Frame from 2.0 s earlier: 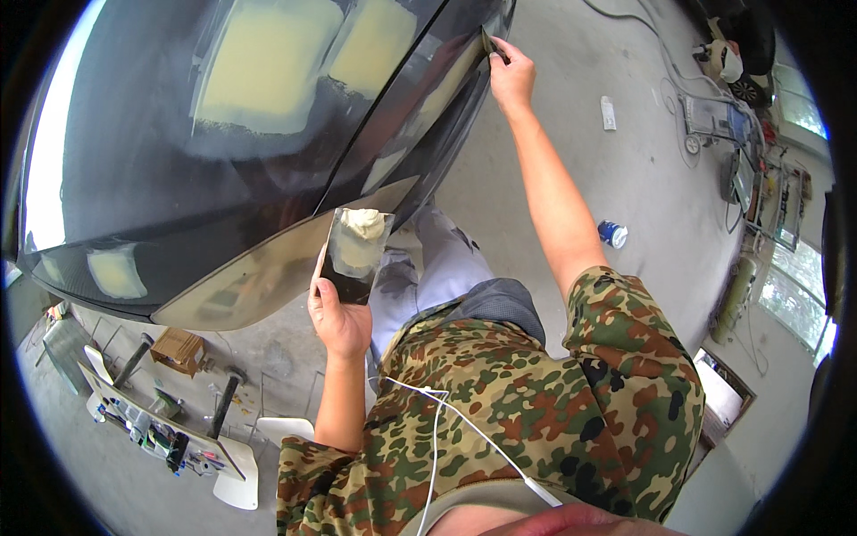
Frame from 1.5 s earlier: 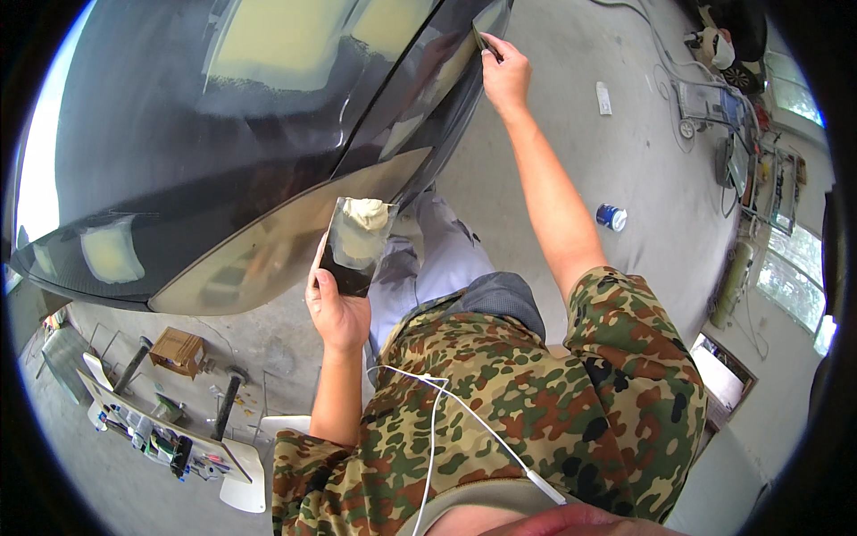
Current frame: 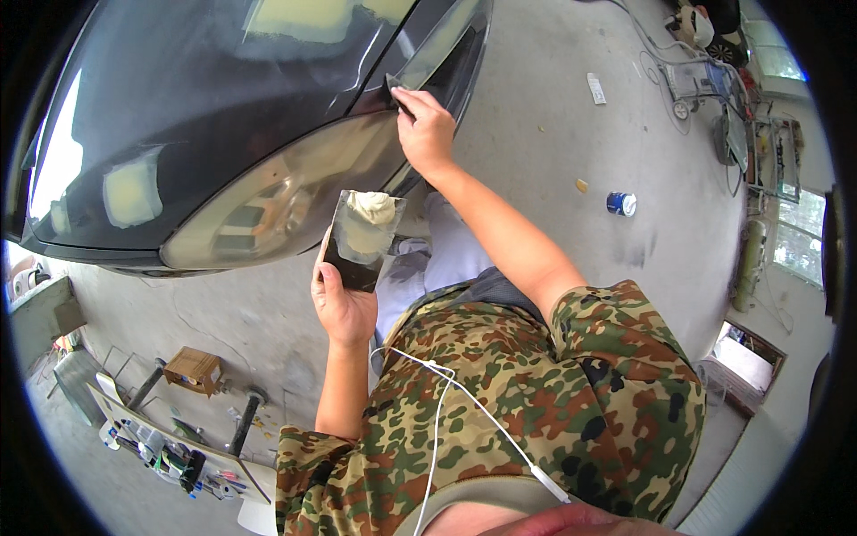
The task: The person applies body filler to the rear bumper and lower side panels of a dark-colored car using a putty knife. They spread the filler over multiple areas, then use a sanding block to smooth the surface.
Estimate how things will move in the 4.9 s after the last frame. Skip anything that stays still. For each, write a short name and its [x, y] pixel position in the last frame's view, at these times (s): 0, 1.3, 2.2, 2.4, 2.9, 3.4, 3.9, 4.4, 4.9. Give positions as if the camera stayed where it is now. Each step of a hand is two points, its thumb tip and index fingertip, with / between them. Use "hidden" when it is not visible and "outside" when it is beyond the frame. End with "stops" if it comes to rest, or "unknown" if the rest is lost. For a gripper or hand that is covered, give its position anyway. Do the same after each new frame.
metal putty knife loaded with a lump of filler: [363, 239] [340, 236] [326, 256] [333, 252] [343, 243] [329, 238] [324, 228] [349, 235] [360, 234]
wide metal putty knife with black grip: [396, 94] [449, 192] [417, 70] [397, 93] [367, 141] [359, 187] [423, 169] [396, 157] [398, 152]
left hand: [319, 263]/[336, 223] [304, 241]/[322, 221] [295, 274]/[302, 245] [299, 270]/[309, 239] [306, 259]/[318, 229] [292, 251]/[307, 227] [293, 246]/[303, 221] [320, 252]/[329, 225] [332, 248]/[342, 219]
right hand: [404, 109]/[397, 91] [450, 175]/[447, 177] [413, 81]/[414, 82] [396, 110]/[398, 98] [384, 155]/[381, 140] [383, 205]/[370, 194] [430, 165]/[430, 171] [404, 148]/[400, 147] [406, 143]/[403, 143]

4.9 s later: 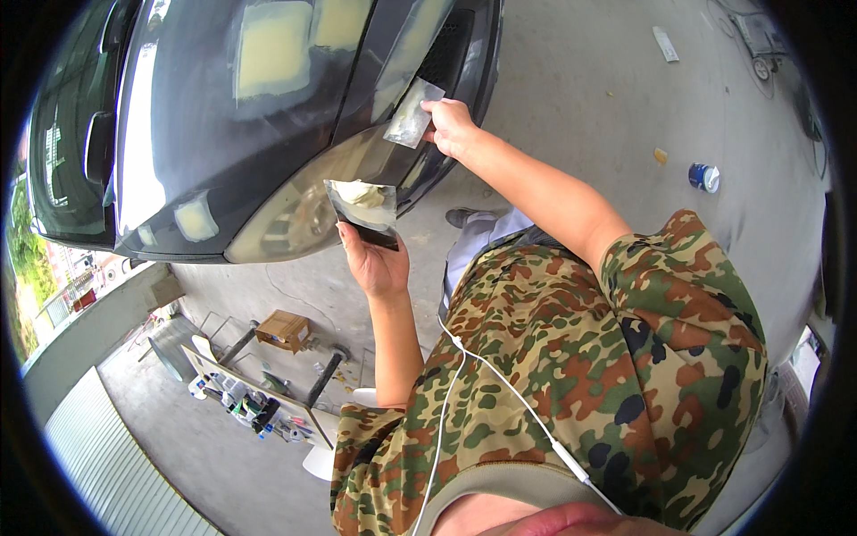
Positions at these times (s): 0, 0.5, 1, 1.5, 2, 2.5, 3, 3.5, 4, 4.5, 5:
metal putty knife loaded with a lump of filler: [364, 213] [366, 210] [373, 202] [410, 168] [385, 176] [389, 195] [396, 205] [379, 195] [363, 191] [369, 194] [353, 220]
wide metal putty knife with black grip: [414, 113] [412, 111] [449, 90] [443, 136] [449, 96] [423, 92] [425, 90] [448, 49] [430, 140] [447, 33] [371, 159]
left hand: [337, 231]/[344, 200] [339, 230]/[348, 198] [344, 220]/[354, 191] [382, 174]/[393, 152] [360, 192]/[371, 169] [366, 208]/[373, 186] [370, 222]/[382, 192] [350, 214]/[361, 185] [336, 205]/[346, 180] [339, 215]/[347, 188] [325, 236]/[334, 210]
right hand: [420, 102]/[418, 102] [420, 103]/[415, 99] [458, 84]/[457, 89] [468, 154]/[453, 144] [454, 90]/[449, 92] [428, 83]/[426, 83] [431, 81]/[428, 79] [456, 42]/[454, 47] [452, 135]/[450, 135] [448, 28]/[448, 30] [387, 167]/[380, 166]

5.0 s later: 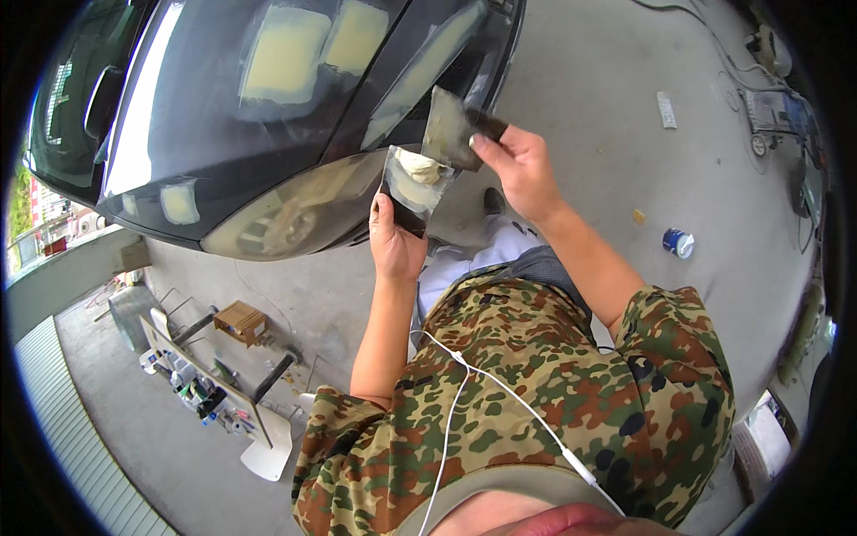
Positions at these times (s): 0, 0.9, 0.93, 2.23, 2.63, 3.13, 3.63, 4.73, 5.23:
metal putty knife loaded with a lump of filler: [414, 188] [400, 207] [399, 208] [384, 214] [373, 229] [373, 221] [356, 220] [406, 251] [405, 252]
wide metal putty knife with black grip: [459, 130] outside outside [506, 163] [489, 173] [365, 97] [301, 169] [414, 66] [394, 84]
left hand: [379, 197]/[394, 173] [362, 220]/[380, 188] unknown
right hand: [476, 142]/[465, 140] outside outside [513, 165]/[507, 151] [495, 164]/[492, 154] [380, 105]/[373, 92] [331, 174]/[316, 160] [428, 76]/[420, 65] [421, 92]/[411, 81]

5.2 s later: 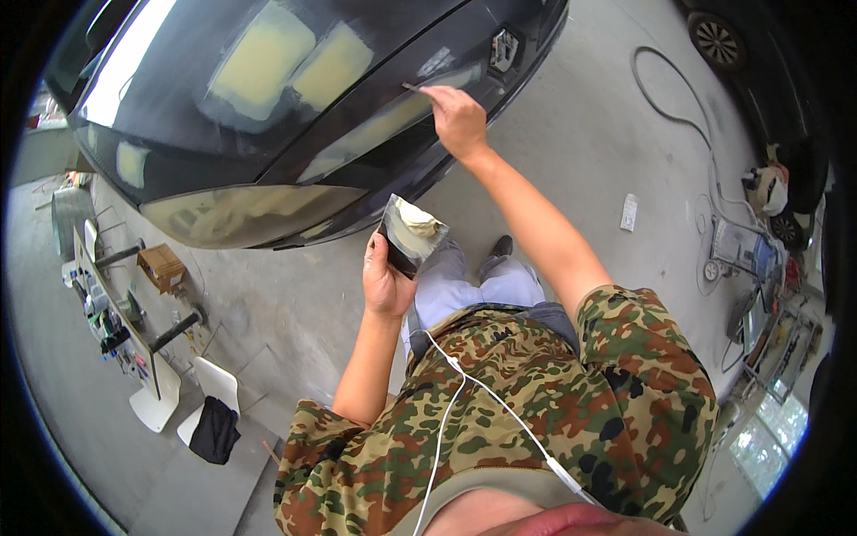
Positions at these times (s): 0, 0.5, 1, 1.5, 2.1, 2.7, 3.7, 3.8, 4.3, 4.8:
metal putty knife loaded with a lump of filler: [411, 234] [342, 205] [353, 203] [359, 227] [371, 230] [346, 204] [366, 207] [362, 209] [346, 224] [426, 165]
wide metal putty knife with black grip: [415, 88] [361, 157] [358, 174] [432, 197] [479, 211] [436, 181] [382, 192] [389, 207] [428, 180] [430, 125]
left hand: [374, 239]/[393, 215] [312, 213]/[327, 195] [323, 209]/[338, 197] [327, 225]/[354, 209] [339, 230]/[359, 211] [316, 216]/[332, 198] [336, 214]/[352, 203] [333, 216]/[348, 204] [319, 230]/[340, 213] [404, 161]/[416, 152]
right hand: [438, 98]/[431, 88] [367, 146]/[357, 140] [370, 180]/[358, 167] [426, 176]/[411, 175] [468, 194]/[463, 197] [443, 164]/[437, 168] [388, 194]/[379, 182] [401, 209]/[390, 201] [443, 170]/[440, 167] [453, 134]/[446, 137]

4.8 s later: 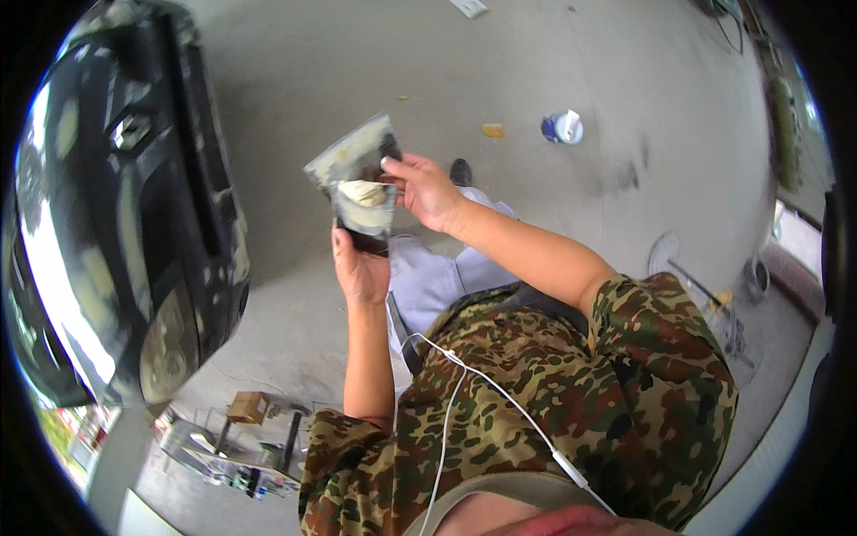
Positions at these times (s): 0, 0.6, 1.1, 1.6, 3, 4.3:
metal putty knife loaded with a lump of filler: [364, 214] [366, 170] [357, 174] [301, 181] [158, 404] [159, 368]
wide metal putty knife with black grip: [354, 154] [375, 147] [364, 150] [308, 157] [151, 397] [156, 359]
small yellow plastic spreader: [493, 130] [493, 130] [493, 130] hidden [145, 304] [260, 297]
left hand: [336, 226]/[348, 195] [346, 177]/[353, 165] [335, 182]/[341, 167] [279, 201]/[286, 184] [157, 407]/[155, 398] [158, 372]/[155, 364]
right hand: [387, 158]/[378, 162] [501, 244]/[514, 246] [432, 298]/[438, 286] [419, 178]/[426, 180] [120, 326]/[122, 315] [227, 296]/[231, 290]

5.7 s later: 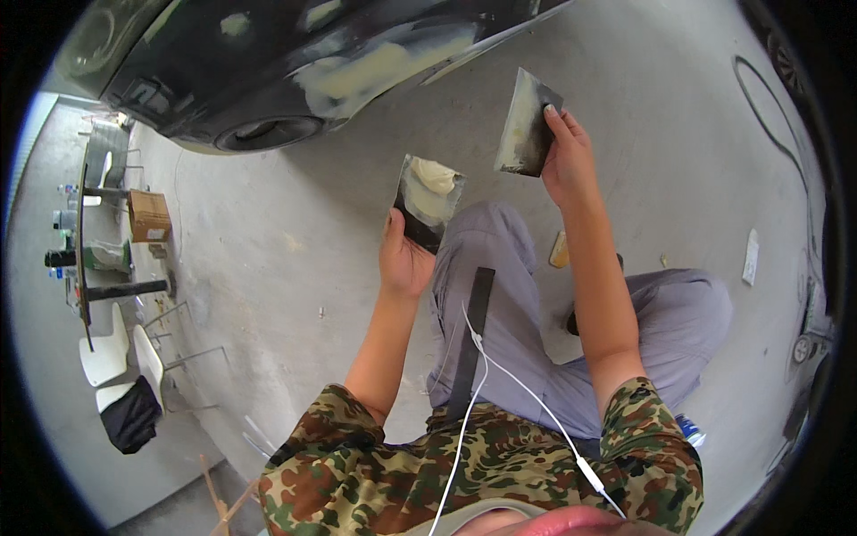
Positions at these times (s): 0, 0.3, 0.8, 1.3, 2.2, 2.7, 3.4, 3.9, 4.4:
metal putty knife loaded with a lump of filler: [427, 202] [393, 190] [386, 157] [408, 144] [419, 194] [486, 200] [363, 249] [348, 243] hidden
wide metal putty knife with black grip: [529, 123] [496, 134] [446, 134] [436, 143] [512, 98] [593, 46] [389, 55] [313, 122] [399, 96]
left hand: [390, 210]/[413, 186] [355, 202]/[378, 175] [351, 176]/[375, 148] [385, 161]/[393, 134] [379, 202]/[402, 182] [446, 201]/[464, 191] [336, 237]/[363, 234] [324, 236]/[350, 229] unknown
right hand: [549, 109]/[539, 105] [518, 116]/[510, 106] [458, 137]/[456, 125] [443, 149]/[435, 133] [528, 86]/[522, 75] [591, 50]/[591, 34] [388, 69]/[392, 39] [318, 137]/[296, 116] [397, 114]/[404, 82]

